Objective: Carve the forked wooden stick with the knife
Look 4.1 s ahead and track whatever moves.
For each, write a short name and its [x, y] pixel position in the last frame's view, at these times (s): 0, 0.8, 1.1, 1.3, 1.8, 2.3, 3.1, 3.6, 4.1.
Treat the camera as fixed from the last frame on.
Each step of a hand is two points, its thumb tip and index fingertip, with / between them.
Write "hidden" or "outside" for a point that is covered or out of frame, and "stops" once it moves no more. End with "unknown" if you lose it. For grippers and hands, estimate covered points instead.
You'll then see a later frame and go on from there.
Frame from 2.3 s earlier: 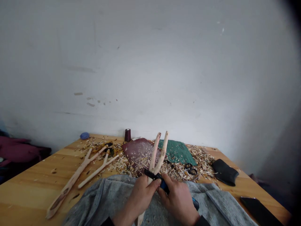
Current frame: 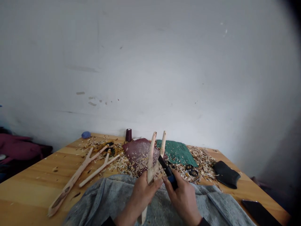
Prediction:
pale forked wooden stick: hidden [151, 172] [151, 173] [154, 172] [155, 171] [155, 170] [156, 169] [150, 167] [147, 166]
blue and black utility knife: [171, 178] [165, 182] [165, 181] [167, 181] [163, 184] [163, 186] [163, 184] [161, 183] [158, 181]
right hand: [166, 178]/[167, 171] [160, 183]/[161, 178] [159, 184]/[158, 180] [162, 184]/[161, 180] [164, 190]/[160, 182] [162, 189]/[159, 184] [160, 184]/[158, 177] [162, 186]/[158, 178] [159, 186]/[159, 187]

